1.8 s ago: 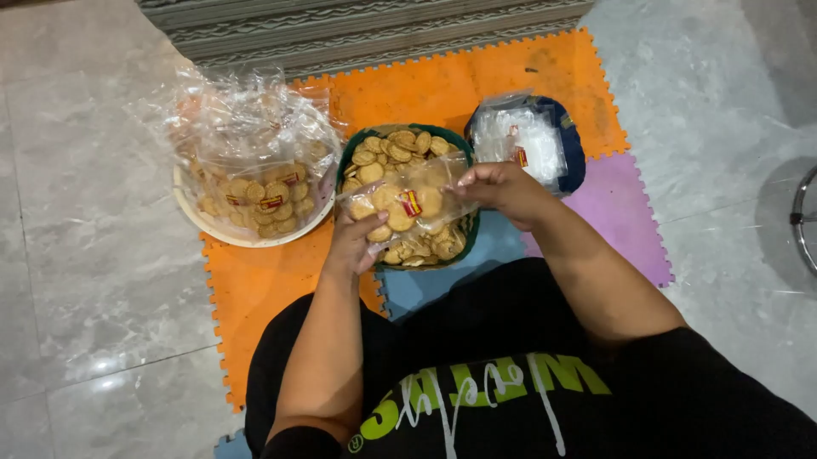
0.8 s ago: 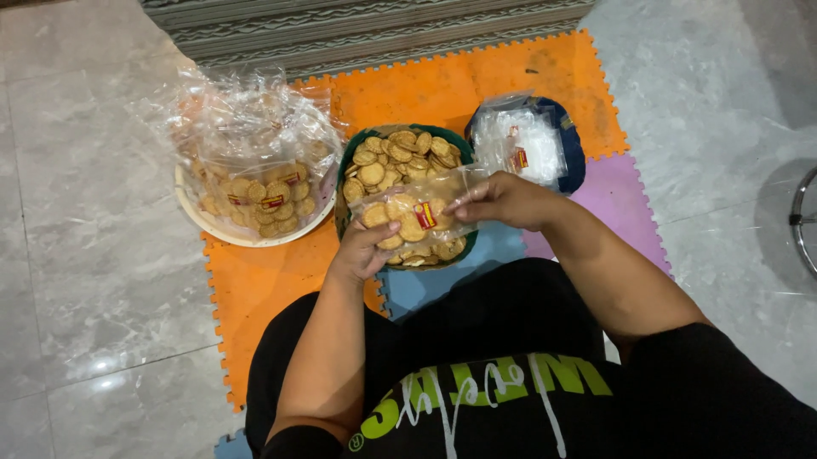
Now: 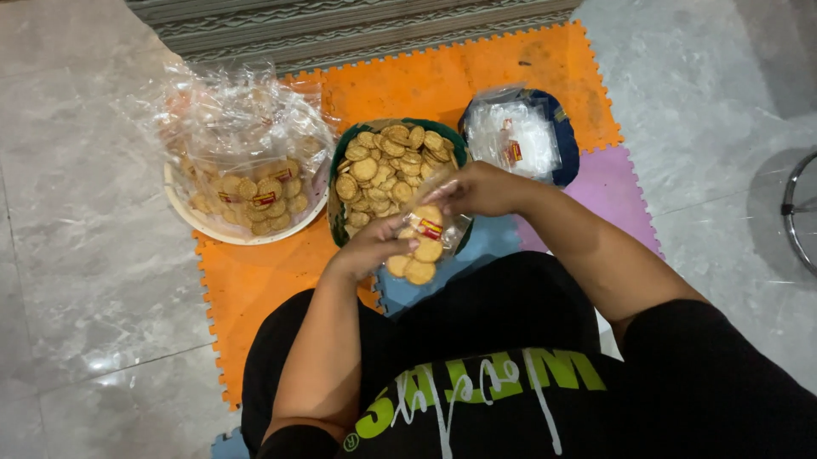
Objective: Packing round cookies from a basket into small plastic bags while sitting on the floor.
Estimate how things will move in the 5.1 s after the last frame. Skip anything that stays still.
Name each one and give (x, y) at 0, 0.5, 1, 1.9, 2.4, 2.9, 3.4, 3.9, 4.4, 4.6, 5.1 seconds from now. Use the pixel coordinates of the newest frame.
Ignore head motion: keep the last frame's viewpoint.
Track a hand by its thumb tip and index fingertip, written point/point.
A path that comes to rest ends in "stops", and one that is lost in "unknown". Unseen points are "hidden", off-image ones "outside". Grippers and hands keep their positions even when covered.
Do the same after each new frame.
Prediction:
clear plastic bag filled with cookies: (423, 238) (401, 219) (337, 187) (369, 195) (394, 213) (395, 214) (396, 218) (397, 220) (398, 223) (399, 223) (403, 230)
round golden cookie: hidden hidden hidden hidden (417, 139) (428, 129) (419, 146) (408, 162) (414, 183) (421, 191) (426, 205)
left hand: (414, 245)/(423, 223) (401, 223)/(399, 209) (335, 193)/(330, 182) (370, 206)/(364, 195) (396, 226)/(390, 212) (399, 229)/(394, 213) (402, 230)/(396, 211) (401, 233)/(398, 213) (404, 240)/(401, 222) (400, 239)/(396, 222) (402, 244)/(401, 227)
right hand: (448, 218)/(431, 202) (408, 195)/(397, 183) (424, 182)/(425, 181) (430, 194)/(426, 185) (425, 146)/(431, 119) (436, 134)/(435, 120) (419, 151)/(420, 126) (410, 168)/(410, 146) (415, 188)/(414, 171) (429, 194)/(428, 186) (429, 211)/(430, 214)

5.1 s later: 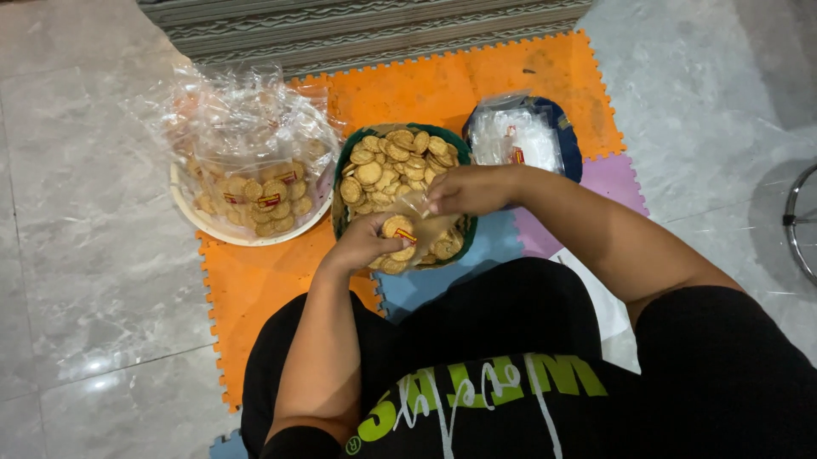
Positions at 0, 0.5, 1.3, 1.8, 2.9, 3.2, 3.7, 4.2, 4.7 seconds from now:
clear plastic bag filled with cookies: (407, 232) (412, 235) (412, 237) (411, 247) (412, 241) (410, 233) (412, 229) (424, 223) (416, 239)
round golden cookie: (431, 208) (438, 214) (437, 224) (435, 244) (431, 243) (428, 232) (424, 227) (432, 212) (427, 227)
left hand: (406, 246)/(405, 230) (408, 254)/(408, 233) (405, 251)/(409, 230) (407, 259)/(421, 235) (411, 251)/(422, 224) (406, 242)/(413, 214) (410, 218)/(411, 212) (411, 202)/(414, 200) (406, 194)/(407, 200)
right hand: (435, 213)/(435, 217) (443, 203)/(431, 208) (446, 223)/(437, 222) (448, 242)/(444, 241) (443, 232)/(434, 237) (436, 204)/(431, 213) (429, 224)/(423, 213) (420, 188)/(426, 163) (415, 201)/(416, 196)

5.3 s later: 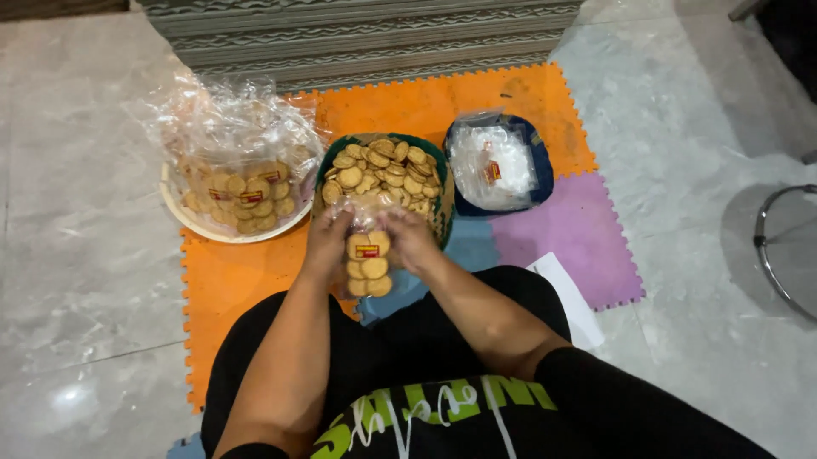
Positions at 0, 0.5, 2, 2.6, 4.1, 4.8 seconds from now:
clear plastic bag filled with cookies: (368, 251) (373, 249) (375, 250) (376, 255) (176, 207) (220, 200)
left hand: (346, 205)/(349, 211) (346, 204)/(352, 215) (355, 209)/(355, 220) (370, 218)/(368, 227) (173, 219)/(166, 208) (207, 205)/(213, 202)
right hand: (381, 215)/(382, 219) (383, 207)/(386, 212) (377, 211)/(384, 215) (375, 218)/(382, 220) (395, 206)/(392, 204) (392, 209)/(388, 209)

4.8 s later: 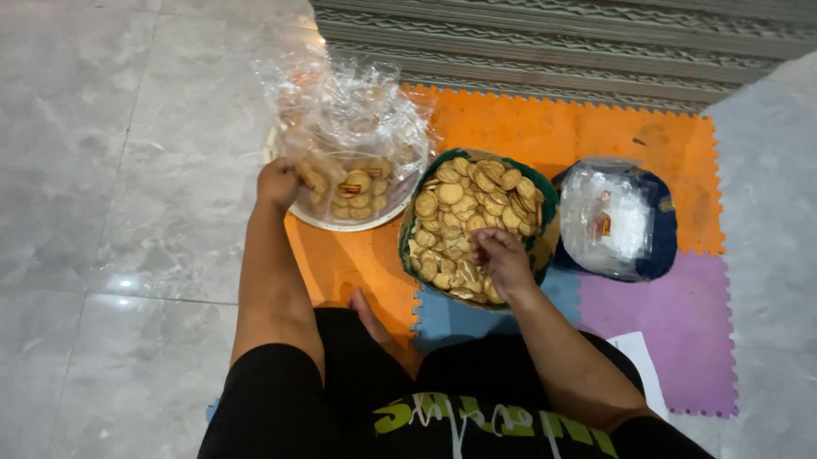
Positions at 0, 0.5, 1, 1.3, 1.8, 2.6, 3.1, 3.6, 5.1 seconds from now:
clear plastic bag filled with cookies: (310, 176) (328, 170) stops
clear plastic bag with red label: hidden (610, 212) (604, 193) (605, 195) (638, 185) (445, 293) (452, 298) (452, 309) (400, 268)
left hand: (296, 176)/(302, 174) (281, 217)/(256, 195) (430, 289)/(437, 270) (446, 276)/(447, 260) (457, 284)/(460, 271) (420, 237)/(490, 270) (439, 266)/(475, 231) (457, 294)/(480, 259) (371, 244)/(402, 219)
right hand: (477, 234)/(474, 232) (533, 211)/(533, 205) (571, 217)/(585, 202) (595, 218)/(591, 214) (636, 204)/(636, 205) (492, 257)/(486, 264) (479, 261)/(478, 236) (461, 279)/(465, 270) (435, 228)/(431, 215)

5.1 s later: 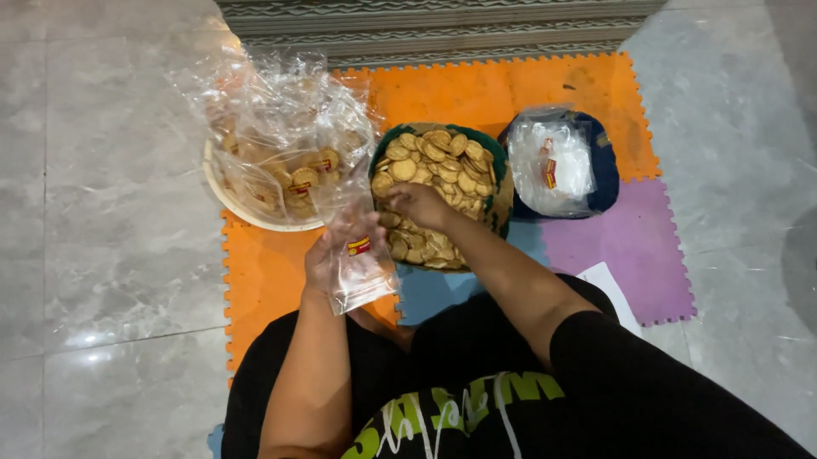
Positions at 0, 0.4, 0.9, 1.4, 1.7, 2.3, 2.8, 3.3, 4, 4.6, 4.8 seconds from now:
clear plastic bag with red label: (356, 247) (366, 246) (391, 261) (412, 274) (418, 268) (410, 256) (412, 258) (410, 259) stops
round golden cookie: (383, 186) (400, 187) (444, 167) (422, 250) (418, 255) (403, 238) stops
round golden cookie: hidden hidden hidden hidden hidden hidden hidden (428, 197) (428, 193) (428, 225) (426, 228)
left hand: (325, 231)/(352, 201) (339, 229)/(366, 202) (378, 236)/(407, 225) (397, 244)/(431, 250) (416, 279)/(419, 255) (418, 262)/(409, 245) (416, 253)/(407, 252) (416, 255)/(408, 251) (414, 255)/(408, 249) stops
right hand: (392, 206)/(386, 194) (398, 194)/(398, 189) (451, 178)/(457, 167) (435, 243)/(433, 248) (438, 257)/(425, 248) (458, 187)/(471, 178) (474, 174)/(478, 167) (436, 197)/(434, 178) (433, 197)/(438, 168) (431, 222)/(420, 217) (429, 225)/(413, 220)

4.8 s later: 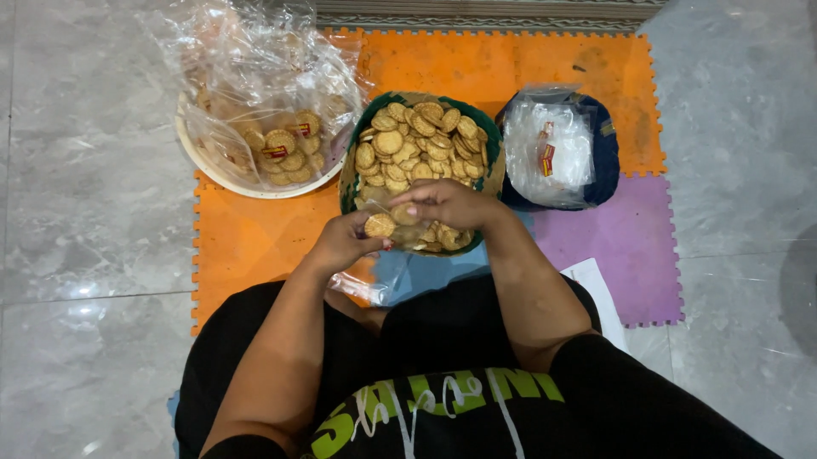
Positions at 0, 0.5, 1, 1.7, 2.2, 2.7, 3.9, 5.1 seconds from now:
clear plastic bag with red label: (382, 246) (388, 241) (381, 242) (384, 238) (381, 247) (381, 252) (402, 215) (342, 187)
round golden cookie: (379, 226) (380, 229) (378, 216) (379, 212) (372, 218) (377, 227) (383, 236) (305, 209)
round golden cookie: (406, 213) (409, 224) (402, 214) (397, 211) (392, 215) (397, 235) (404, 242) (322, 226)
left hand: (387, 243)/(383, 230) (382, 243)/(380, 217) (379, 237)/(378, 216) (380, 233)/(373, 218) (390, 239)/(379, 203) (384, 225)/(385, 216) (399, 234)/(393, 232) (301, 209)/(314, 208)
right hand: (408, 210)/(394, 204) (408, 222)/(395, 219) (403, 206)/(398, 206) (400, 217)/(403, 196) (403, 218)/(394, 200) (405, 227)/(405, 220) (411, 182)/(416, 183) (423, 180)/(416, 170)

